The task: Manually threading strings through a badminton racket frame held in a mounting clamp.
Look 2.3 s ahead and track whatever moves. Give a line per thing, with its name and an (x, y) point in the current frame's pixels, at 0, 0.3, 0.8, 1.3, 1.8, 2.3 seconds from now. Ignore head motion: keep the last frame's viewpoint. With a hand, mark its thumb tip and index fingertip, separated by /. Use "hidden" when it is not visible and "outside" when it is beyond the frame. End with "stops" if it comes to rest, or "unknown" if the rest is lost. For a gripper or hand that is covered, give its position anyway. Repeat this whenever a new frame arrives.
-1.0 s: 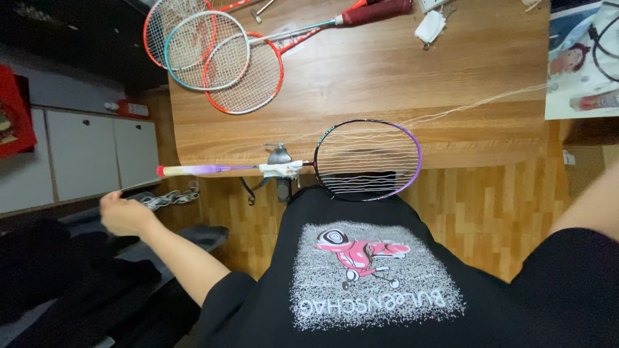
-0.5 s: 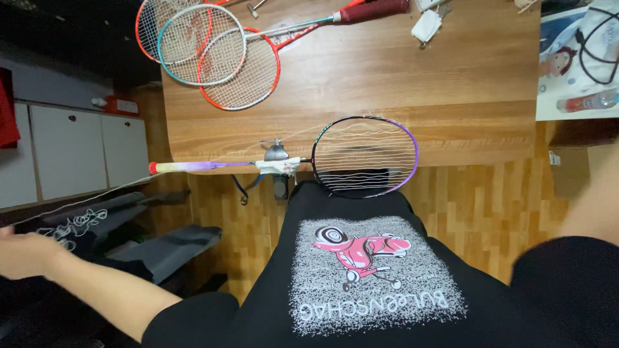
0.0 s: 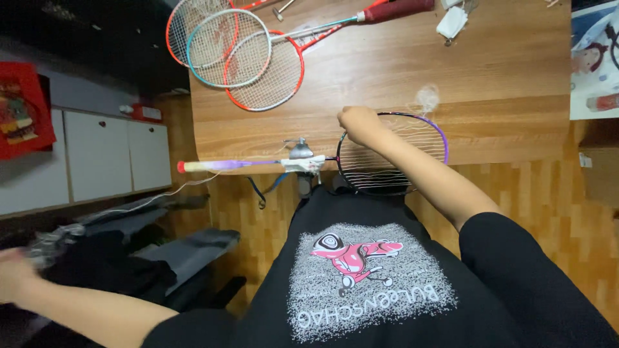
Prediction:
white badminton string: (116, 213) (238, 165) (337, 150) (315, 141) (305, 127) (302, 133)
purple and black badminton racket: (344, 158) (344, 158) (344, 158) (344, 158) (337, 154) (336, 147)
left hand: (14, 248)/(16, 245) (191, 179)/(190, 178) (306, 163)/(311, 165) (285, 154)/(286, 153) (242, 149)/(242, 151) (247, 165)/(247, 166)
right hand: (347, 128)/(347, 125) (316, 139)/(302, 130) (298, 185)/(297, 187) (477, 93)/(473, 96) outside (603, 30)/outside

